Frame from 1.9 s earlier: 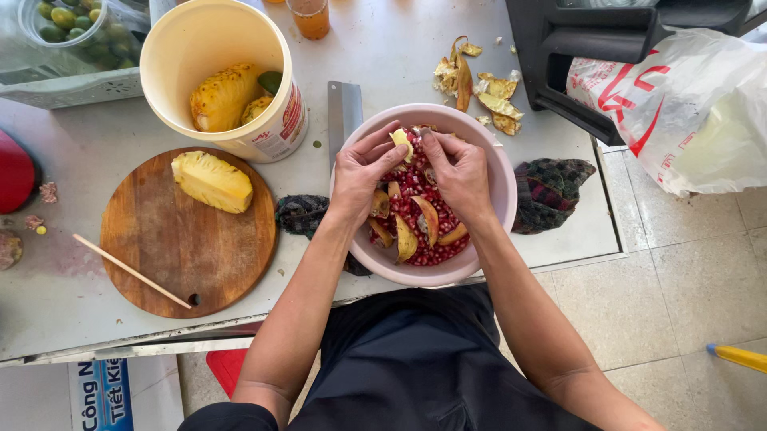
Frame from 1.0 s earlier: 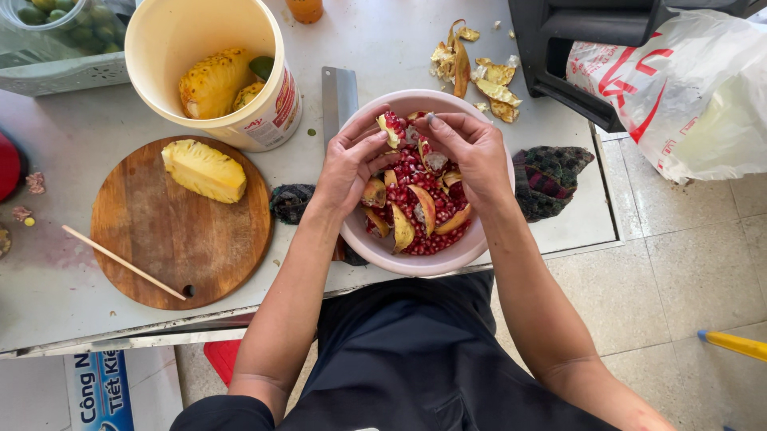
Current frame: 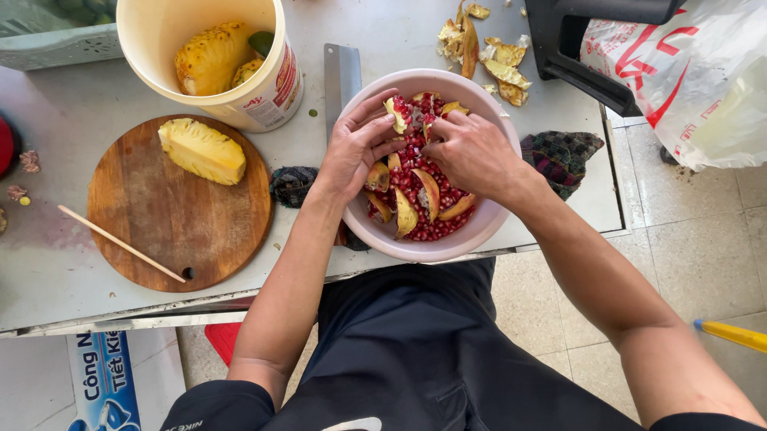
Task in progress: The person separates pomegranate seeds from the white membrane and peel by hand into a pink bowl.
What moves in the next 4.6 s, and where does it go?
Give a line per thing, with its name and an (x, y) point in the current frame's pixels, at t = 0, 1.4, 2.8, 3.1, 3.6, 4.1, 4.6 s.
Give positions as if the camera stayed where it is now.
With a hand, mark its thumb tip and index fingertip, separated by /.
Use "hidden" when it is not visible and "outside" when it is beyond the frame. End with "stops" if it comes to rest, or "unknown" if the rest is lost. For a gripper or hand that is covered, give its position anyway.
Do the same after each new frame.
small pomegranate piece with white membrane: (398, 114) (406, 114) (413, 136) (413, 139) (409, 135) (413, 136) (400, 124)
left hand: (390, 117)/(396, 90) (397, 116)/(396, 95) (406, 130)/(412, 117) (408, 136)/(412, 120) (401, 141)/(403, 112) (405, 144)/(409, 117) (392, 130)/(399, 105)
right hand: (435, 159)/(424, 151) (498, 62)/(498, 51) (417, 122)/(414, 111) (421, 121)/(415, 115) (426, 119)/(421, 108) (426, 118)/(420, 114) (426, 117)/(417, 114)

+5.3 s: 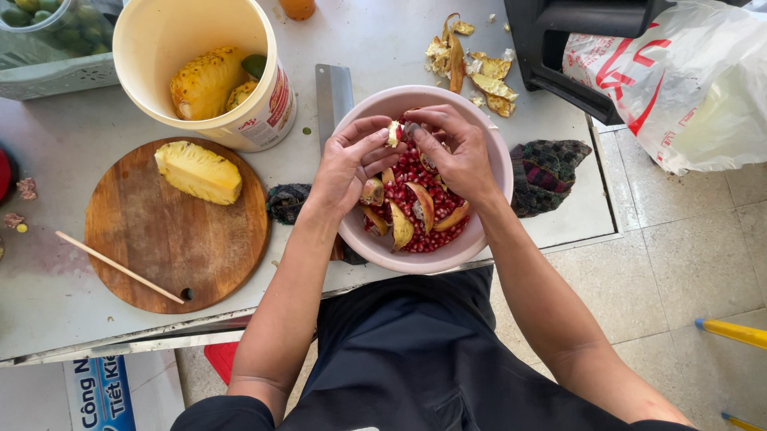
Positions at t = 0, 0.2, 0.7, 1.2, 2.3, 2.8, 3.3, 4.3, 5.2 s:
small pomegranate piece with white membrane: (395, 134) (397, 138) (396, 126) (404, 121) (404, 125) (402, 134) (385, 121) hidden hidden
left hand: (381, 131)/(387, 121) (382, 130)/(394, 126) (393, 136)/(392, 117) (404, 145)/(403, 123) (401, 145)/(401, 125) (397, 148)/(397, 130) (373, 129)/(375, 113) (418, 121)/(410, 106) (424, 119)/(412, 102)
right hand: (418, 132)/(409, 119) (412, 135)/(405, 126) (413, 130)/(409, 116) (417, 128)/(413, 117) (418, 134)/(411, 114) (415, 133)/(410, 122) (428, 124)/(418, 109) (479, 77)/(480, 67) (440, 114)/(430, 89)

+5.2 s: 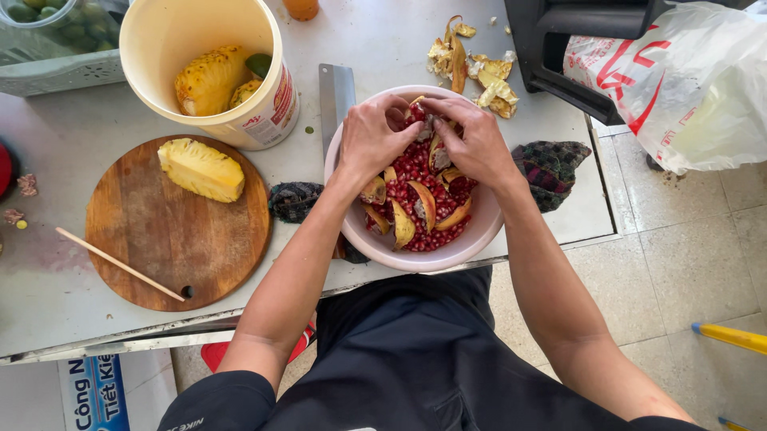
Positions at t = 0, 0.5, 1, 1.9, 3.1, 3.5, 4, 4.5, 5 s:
large seed-filled pomegranate wedge: (415, 114) (415, 115) (407, 131) (401, 131) (402, 143) (390, 139) (385, 134) (398, 112) (396, 111)
broad yellow pomegranate peel strip: hidden hidden hidden (410, 118) (428, 116) (476, 63) (475, 89) stops
left hand: (420, 123)/(408, 106) (426, 129)/(409, 97) (415, 149)/(407, 120) (407, 132)/(405, 114) (406, 151)/(410, 119) (377, 138)/(402, 109) (365, 126)/(388, 96) (386, 117)/(391, 84) (397, 118)/(386, 86)
right hand: (435, 118)/(425, 94) (447, 113)/(443, 96) (424, 127)/(417, 116) (414, 128)/(411, 116) (448, 91)/(433, 106) (502, 55)/(488, 60) (491, 77)/(491, 65) (417, 120)/(414, 98) (416, 126)/(418, 110)

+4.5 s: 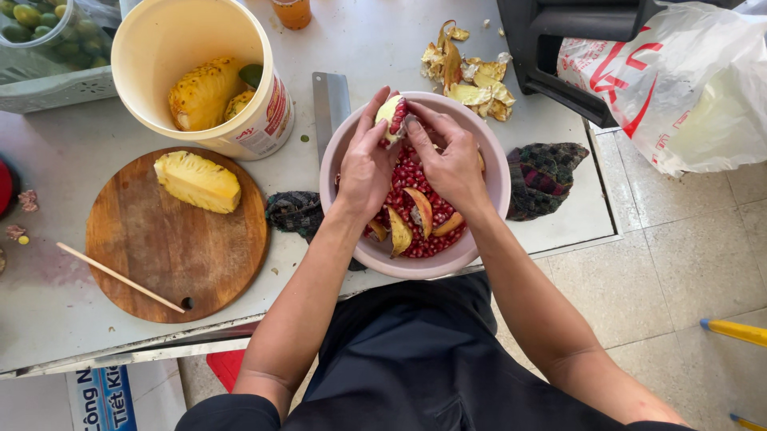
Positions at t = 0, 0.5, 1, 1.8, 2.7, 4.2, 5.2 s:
large seed-filled pomegranate wedge: (392, 117) (391, 117) (388, 121) (370, 113) (392, 137) (395, 145) (387, 151)
left hand: (380, 123)/(386, 90) (392, 124)/(380, 92) (395, 137)/(386, 102) (355, 127)/(352, 87) (392, 144)/(389, 100) (404, 162)/(395, 126) (393, 168)/(396, 130)
right hand: (411, 125)/(408, 104) (410, 131)/(412, 115) (413, 133)/(415, 125) (442, 114)/(439, 110) (410, 127)/(404, 125) (417, 130)/(406, 128) (411, 141)/(402, 147)

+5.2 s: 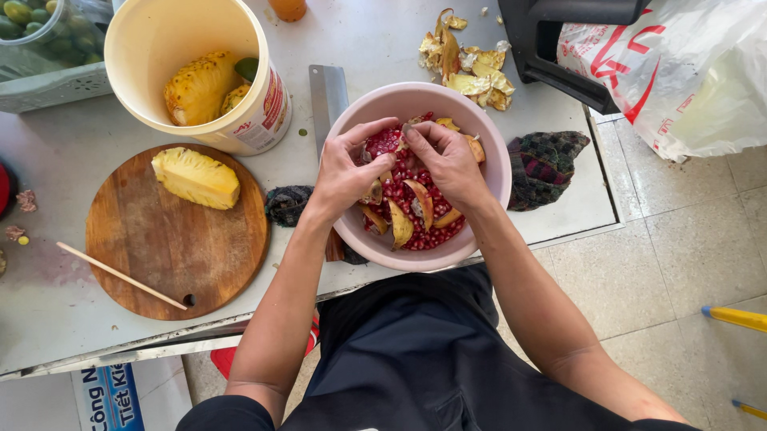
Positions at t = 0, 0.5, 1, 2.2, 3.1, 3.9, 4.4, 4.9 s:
large seed-filled pomegranate wedge: (385, 142) (384, 141) (379, 142) (375, 144) (376, 144) (375, 136) (379, 134) (380, 118)
left hand: (391, 160)/(393, 121) (395, 151)/(393, 117) (400, 140)/(401, 125) (399, 148)/(396, 124) (398, 140)/(395, 122) (367, 107)/(383, 107) (389, 143)/(388, 94) (391, 132)/(374, 98)
right hand: (409, 132)/(400, 138) (410, 130)/(403, 139) (409, 133)/(399, 137) (406, 138)/(400, 133) (411, 134)/(403, 130) (454, 86)/(448, 81) (412, 116)/(404, 110) (402, 121)/(401, 119)

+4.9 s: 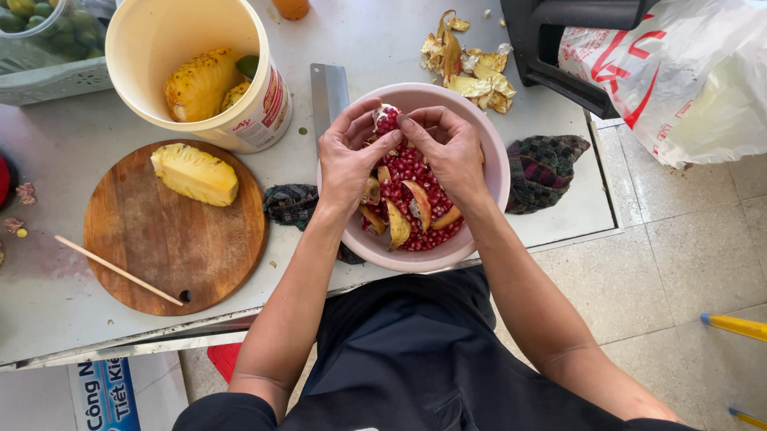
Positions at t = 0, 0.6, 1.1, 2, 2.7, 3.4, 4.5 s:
large seed-filled pomegranate wedge: (385, 121) (386, 126) (387, 132) (390, 137) (376, 131) (374, 137) (385, 142)
left hand: (396, 135)/(379, 100) (399, 141)/(385, 102) (397, 150)/(387, 107) (397, 155)/(392, 112) (370, 130)/(369, 102) (361, 132)/(369, 108) (390, 147)/(391, 113)
right hand: (407, 124)/(406, 122) (408, 122)/(403, 123) (408, 124)/(402, 129) (412, 123)/(405, 132) (410, 130)/(405, 129) (406, 179)/(393, 160) (462, 84)/(466, 61)

